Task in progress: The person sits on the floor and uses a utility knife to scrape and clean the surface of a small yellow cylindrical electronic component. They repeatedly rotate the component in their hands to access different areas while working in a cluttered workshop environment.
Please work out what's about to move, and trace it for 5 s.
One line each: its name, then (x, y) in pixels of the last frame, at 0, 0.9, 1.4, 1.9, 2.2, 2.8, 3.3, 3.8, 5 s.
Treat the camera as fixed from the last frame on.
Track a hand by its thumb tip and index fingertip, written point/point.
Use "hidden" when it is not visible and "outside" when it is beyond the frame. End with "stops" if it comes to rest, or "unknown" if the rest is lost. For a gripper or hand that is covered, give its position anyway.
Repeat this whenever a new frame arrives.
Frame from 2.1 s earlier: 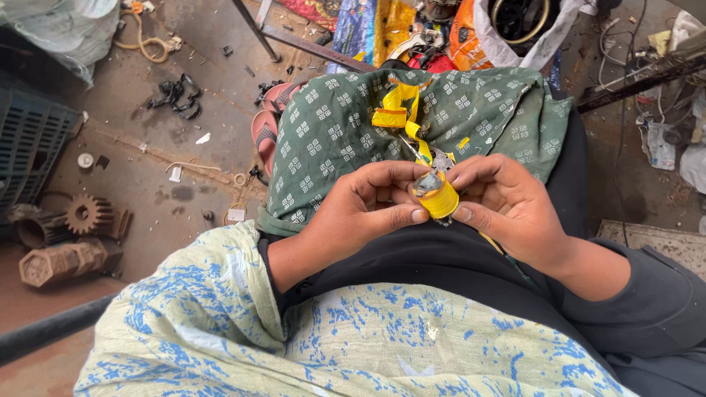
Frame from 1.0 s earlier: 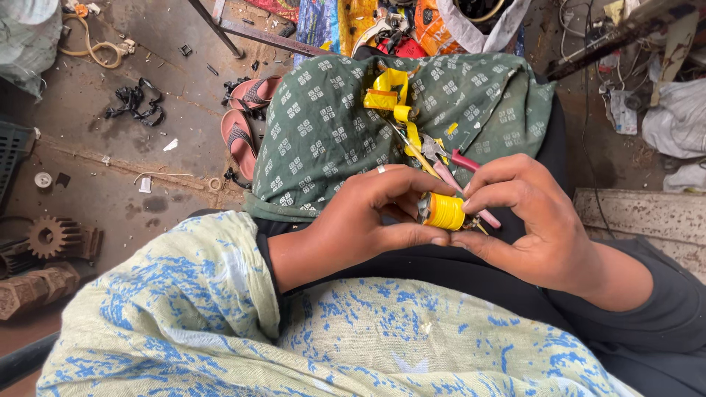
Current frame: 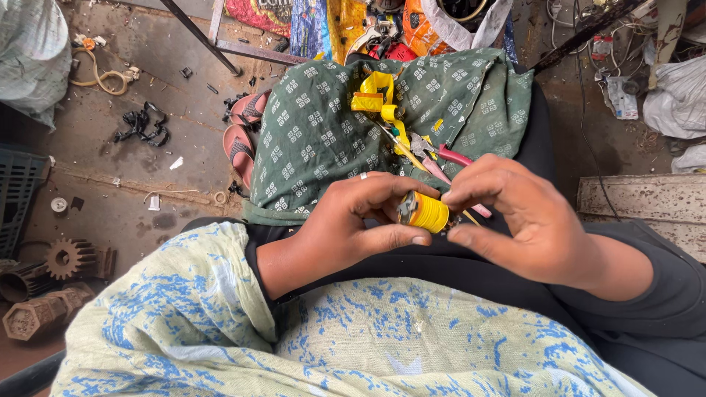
yellow cylindrical electronic component: (428, 213) (441, 208) (447, 200) (444, 202) (435, 199) (417, 218) (421, 210) (433, 201) (430, 218)
left hand: (421, 244)/(429, 198) (418, 230)/(434, 202) (413, 216)/(426, 215) (416, 215)/(427, 206) (416, 216)/(431, 191) (400, 202)/(414, 190) (421, 233)/(430, 188) (408, 230)/(392, 147) (417, 245)/(426, 197)
right hand: (458, 237)/(451, 201) (469, 213)/(460, 186) (485, 190)/(467, 171) (475, 204)/(470, 178) (454, 224)/(461, 177) (429, 237)/(425, 200) (445, 229)/(453, 198) (440, 223)/(447, 189) (447, 242)/(457, 209)

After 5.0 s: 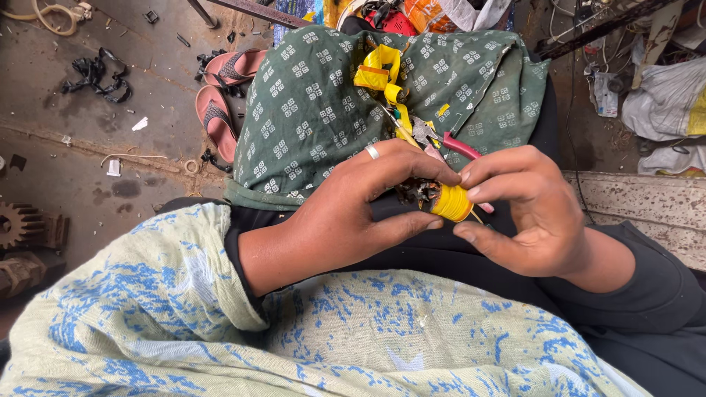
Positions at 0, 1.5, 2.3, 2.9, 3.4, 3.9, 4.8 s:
yellow cylindrical electronic component: (449, 201) (459, 172) (463, 183) (465, 176) (464, 181) (457, 185) (464, 185)
left hand: (433, 228)/(452, 177) (447, 195)/(473, 142) (457, 202)/(480, 151) (452, 196)/(467, 144) (456, 203)/(468, 154) (452, 207)/(467, 158) (454, 210)/(478, 151)
right hand: (459, 227)/(477, 193) (482, 184)/(479, 156) (479, 197)/(478, 173) (498, 190)/(503, 171) (477, 205)/(487, 186) (473, 194)/(481, 179) (476, 199)/(481, 170)

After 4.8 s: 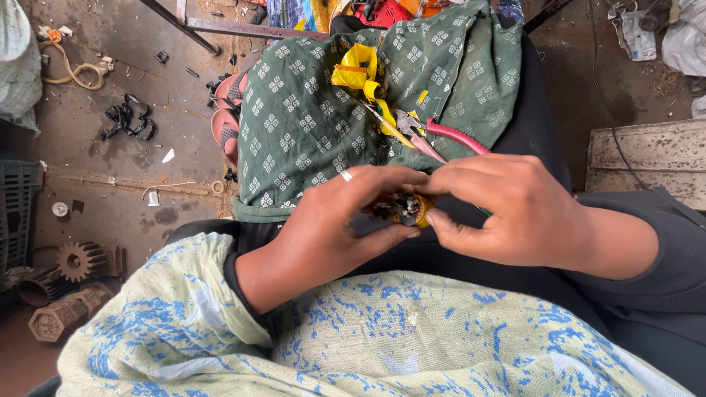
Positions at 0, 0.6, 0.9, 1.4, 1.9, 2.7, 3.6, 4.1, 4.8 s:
yellow cylindrical electronic component: (416, 210) (413, 209) (410, 206) (409, 190) (388, 189) (304, 224) (348, 306) (327, 272) (344, 260)
left hand: (412, 236)/(418, 178) (413, 236)/(420, 177) (408, 232)/(416, 177) (400, 217)/(410, 157) (376, 205)/(382, 154) (289, 243)/(287, 182) (335, 326)/(308, 295) (284, 304)/(301, 242) (309, 264)/(323, 238)
right hand: (435, 219)/(432, 191) (434, 215)/(432, 190) (432, 212)/(430, 192) (434, 191)/(419, 168) (423, 176)/(418, 159) outside (377, 294)/(383, 292) (369, 276)/(357, 257) (369, 251)/(360, 239)

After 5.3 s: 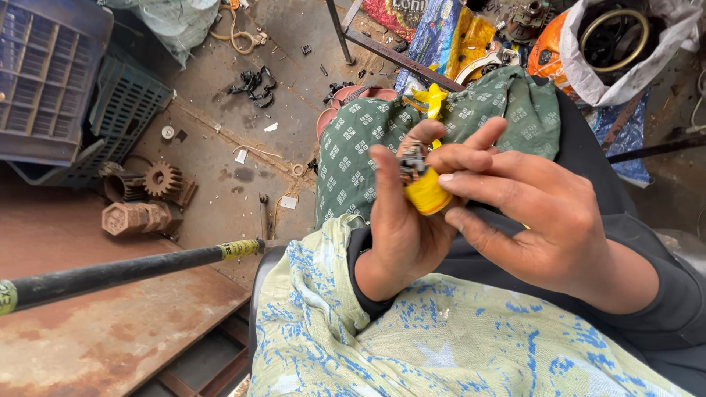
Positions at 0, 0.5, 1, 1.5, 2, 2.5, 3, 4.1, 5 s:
yellow cylindrical electronic component: (425, 190) (444, 192) (447, 198) (453, 202) (455, 205) (453, 207) (452, 203) (450, 202) (443, 180)
left hand: (371, 151)/(435, 147) (409, 192)/(439, 139) (436, 205)/(453, 138) (451, 200)/(435, 113) (446, 190)/(438, 99) (445, 197)/(428, 106) (439, 196)/(426, 107) (475, 208)/(402, 148) (460, 189)/(361, 110)
right hand: (457, 212)/(458, 178) (472, 209)/(476, 168) (477, 216)/(488, 192) (493, 221)/(489, 210) (501, 224)/(489, 214) (480, 220)/(489, 209) (475, 218)/(481, 207) (497, 198)/(487, 181) (484, 149)/(478, 134)

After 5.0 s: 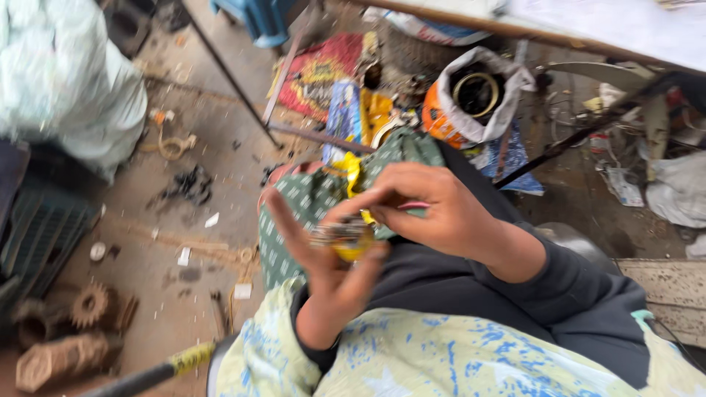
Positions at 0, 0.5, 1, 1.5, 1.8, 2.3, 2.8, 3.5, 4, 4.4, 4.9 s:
yellow cylindrical electronic component: (352, 239) (323, 237) (319, 235) (310, 238) (314, 233) (372, 193) (366, 7) outside outside stops
gray utility knife: hidden outside outside (439, 175) (420, 200) (455, 191) (448, 74) outside (392, 3) outside outside
left hand: (370, 244)/(272, 198) (287, 229)/(308, 177) (290, 219)/(314, 206) (279, 233)/(298, 213) (287, 227)/(303, 203) (361, 187)/(366, 170) outside outside outside outside outside
right hand: (383, 207)/(375, 197) outside (548, 5)/(546, 2) (460, 190)/(419, 156) (437, 196)/(394, 195) (458, 191)/(439, 172) (444, 95)/(442, 35) (400, 18)/outside (393, 31)/outside (384, 25)/outside (372, 22)/outside

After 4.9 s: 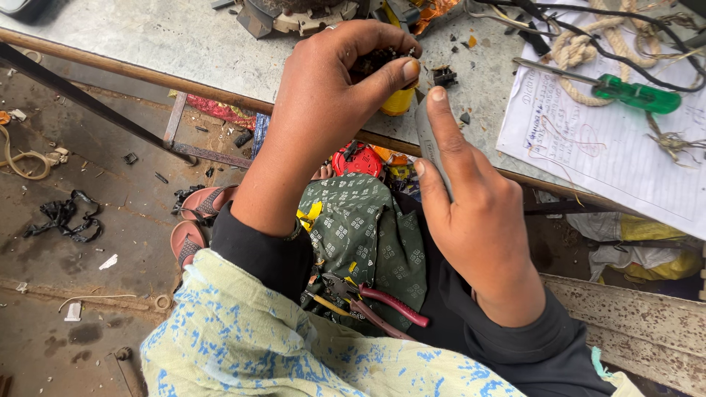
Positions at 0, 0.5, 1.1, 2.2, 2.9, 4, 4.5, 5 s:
yellow cylindrical electronic component: (396, 95) (392, 90) (401, 66) (404, 87) (401, 90) (402, 76) stops
gray utility knife: (430, 141) (416, 145) (422, 179) (443, 144) (432, 146) (434, 150) (441, 150) (441, 141)
left hand: (414, 67)/(409, 42) (412, 60)/(403, 34) (417, 37)/(403, 13) (419, 53)/(412, 29) (419, 54)/(409, 34) (430, 66)/(409, 20) (430, 59)/(408, 14) (427, 65)/(409, 24)
right hand: (418, 162)/(438, 95) (409, 170)/(433, 98) (411, 193)/(437, 116) (426, 159)/(458, 89) (421, 161)/(448, 98) (422, 168)/(450, 97) (426, 165)/(459, 92) (425, 157)/(454, 84)

